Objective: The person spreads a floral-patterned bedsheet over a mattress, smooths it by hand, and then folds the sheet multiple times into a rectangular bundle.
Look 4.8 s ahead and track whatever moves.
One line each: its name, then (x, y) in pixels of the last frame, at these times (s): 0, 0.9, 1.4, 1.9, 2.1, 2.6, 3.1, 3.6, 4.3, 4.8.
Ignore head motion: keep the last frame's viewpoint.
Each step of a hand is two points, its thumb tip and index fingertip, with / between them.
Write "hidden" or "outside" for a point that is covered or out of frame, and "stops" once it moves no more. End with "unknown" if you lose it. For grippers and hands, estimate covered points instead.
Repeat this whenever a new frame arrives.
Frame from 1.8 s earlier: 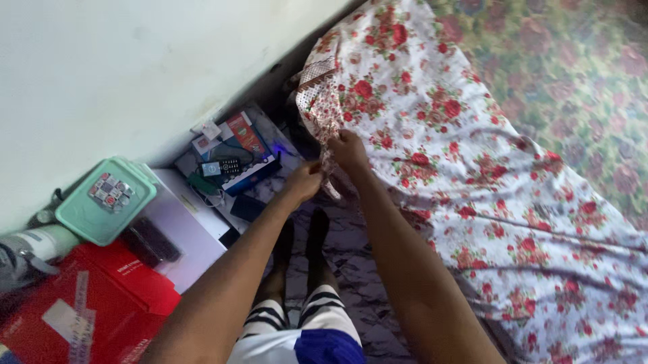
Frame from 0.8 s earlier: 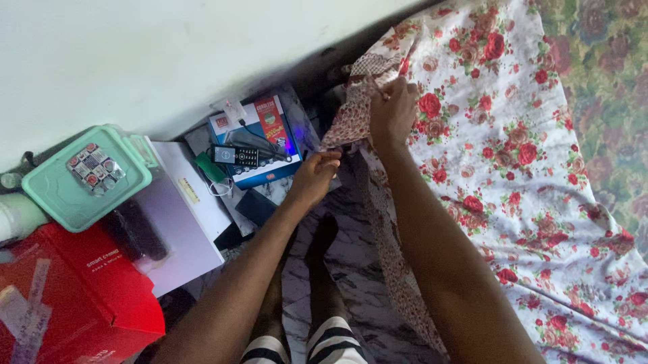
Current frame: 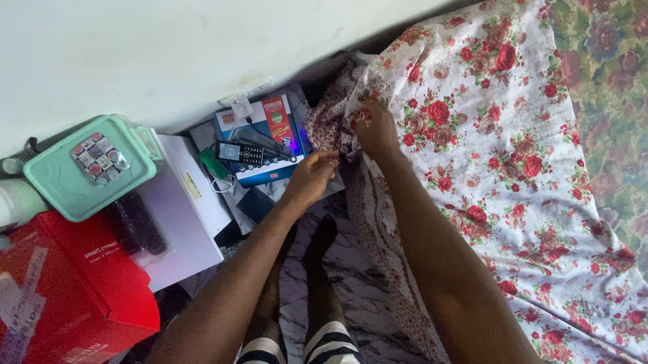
white bedsheet with red roses: (511, 192) (500, 190) (498, 190) (492, 182) (482, 172) (481, 145) (486, 152) (516, 199) (516, 199) (500, 191)
left hand: (332, 163)/(336, 156) (330, 138)/(336, 127) (329, 138)/(336, 130) (326, 123)/(331, 118) (331, 86)/(328, 76) (320, 7)/(318, 9) (329, 55)/(322, 38) (398, 78)/(405, 60) (465, 62)/(476, 44) (469, 54)/(470, 45)
right hand: (362, 122)/(363, 109) (340, 130)/(348, 116) (337, 143)/(342, 134) (381, 143)/(383, 133) (409, 130)/(418, 124) (407, 111)/(413, 110) (422, 113)/(427, 115) (473, 163)/(476, 159) (542, 194)/(568, 189) (567, 204)/(575, 197)

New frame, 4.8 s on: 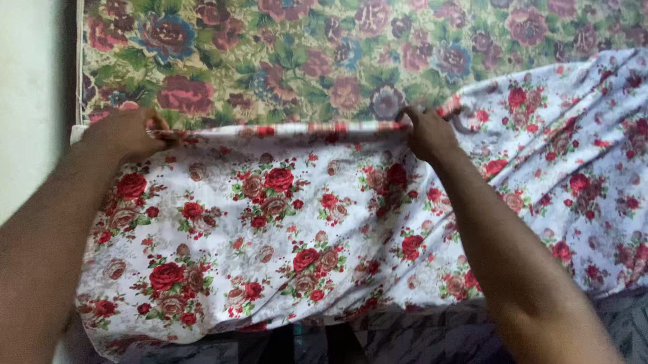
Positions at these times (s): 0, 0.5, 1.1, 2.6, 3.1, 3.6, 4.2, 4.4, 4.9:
white bedsheet with red roses: (375, 212) (355, 219) (339, 190) (317, 113) (339, 96) (326, 127) (334, 173) (323, 188) (291, 254)
left hand: (174, 146)/(159, 128) (128, 157)/(113, 142) (68, 127)/(54, 124) unknown
right hand: (411, 125)/(407, 108) (413, 135)/(423, 129) (428, 85)/(429, 89) outside outside outside (355, 158)/(374, 130) (352, 215)/(372, 188) (322, 259)/(344, 232)

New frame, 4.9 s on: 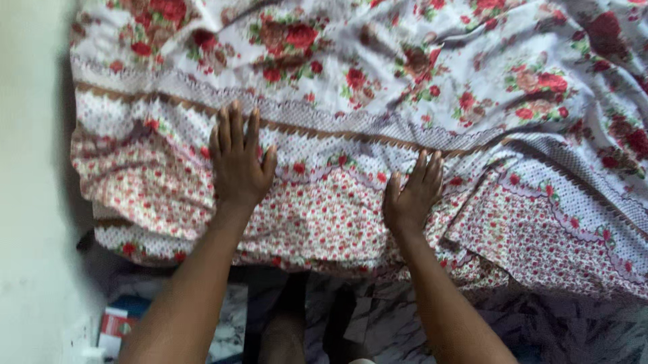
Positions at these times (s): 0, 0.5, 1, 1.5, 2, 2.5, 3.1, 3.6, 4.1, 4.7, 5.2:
white bedsheet with red roses: (364, 131) (380, 138) (369, 132) (351, 125) (299, 128) (299, 139) (291, 151) (326, 174) (408, 175) (412, 192) (427, 198)
left hand: (272, 146)/(252, 109) (254, 202)/(227, 168) (201, 186)/(174, 174) (74, 124)/(104, 115) outside outside/(29, 164) outside (138, 219)/(132, 215) (379, 263)/(385, 252) (409, 245)/(417, 247) (379, 266)/(385, 272)
right hand: (392, 175)/(425, 151) (331, 227)/(353, 197) (349, 209)/(348, 206) (346, 231)/(354, 233) (323, 266)/(325, 241) (296, 268)/(306, 253) (319, 267)/(324, 265) (347, 279)/(349, 270) (551, 268)/(529, 259) (621, 320)/(611, 308) outside/(586, 352)

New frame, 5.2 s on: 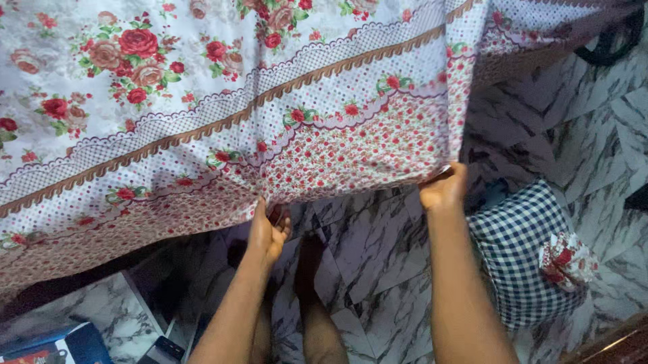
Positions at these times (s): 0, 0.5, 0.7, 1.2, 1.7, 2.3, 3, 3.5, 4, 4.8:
white bedsheet with red roses: (223, 106) (228, 75) (228, 75) (263, 52) (327, 43) (423, 52) (452, 36) (495, 11) outside (251, 28)
left hand: (258, 200)/(272, 202) (313, 180)/(319, 175) (334, 150)/(338, 142) (382, 130)/(384, 125) (444, 131)/(442, 130) (457, 130)/(460, 141) (442, 121)/(440, 122) (526, 111)/(523, 122) (556, 92)/(547, 101) (540, 90)/(532, 93)
right hand: (452, 160)/(441, 148) (441, 159)/(433, 158) (452, 150)/(443, 148) (464, 105)/(446, 106) (502, 98)/(485, 93) (593, 119)/(575, 112) outside outside/(645, 79) outside outside

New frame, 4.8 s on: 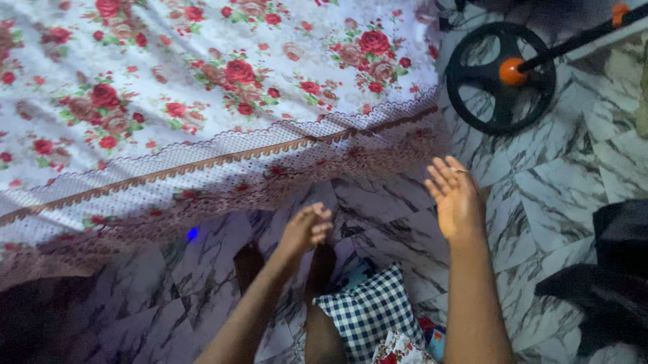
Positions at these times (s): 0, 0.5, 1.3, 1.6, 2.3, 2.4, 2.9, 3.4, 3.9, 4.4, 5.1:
left hand: (314, 212)/(321, 208) (26, 250)/(62, 215) unknown
right hand: (458, 173)/(450, 164) (354, 192)/(327, 175) outside outside unknown

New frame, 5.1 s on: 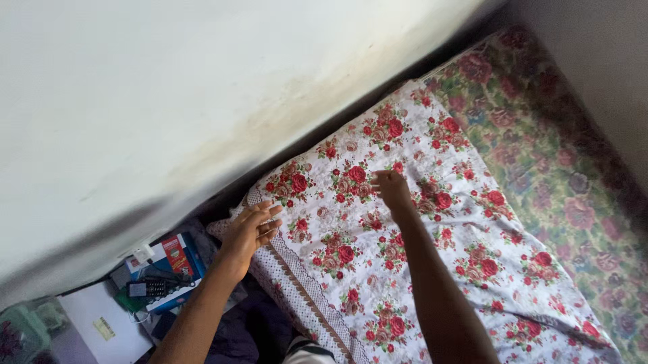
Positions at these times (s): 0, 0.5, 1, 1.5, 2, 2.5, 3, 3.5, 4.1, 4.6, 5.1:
white bedsheet with red roses: (420, 243) (420, 243) (388, 238) (377, 227) (374, 210) (394, 242) (404, 255) (417, 258) (422, 291) (418, 339) outside
left hand: (264, 211)/(271, 204) (282, 170)/(285, 169) (290, 168)/(286, 158) (290, 185)/(286, 171) (310, 149)/(300, 123) (357, 176)/(355, 159) (349, 192)/(346, 189) (286, 189)/(281, 187) (261, 233)/(259, 225) (251, 250)/(254, 231) (248, 305)/(252, 289)
right hand: (378, 173)/(374, 174) (350, 146)/(364, 119) (372, 183)/(369, 178) (357, 125)/(376, 109) (377, 101)/(372, 95) (384, 153)/(380, 143) (406, 184)/(403, 183) (446, 204)/(439, 190) (517, 209)/(533, 204) (466, 266)/(479, 259) (465, 317)/(489, 312)

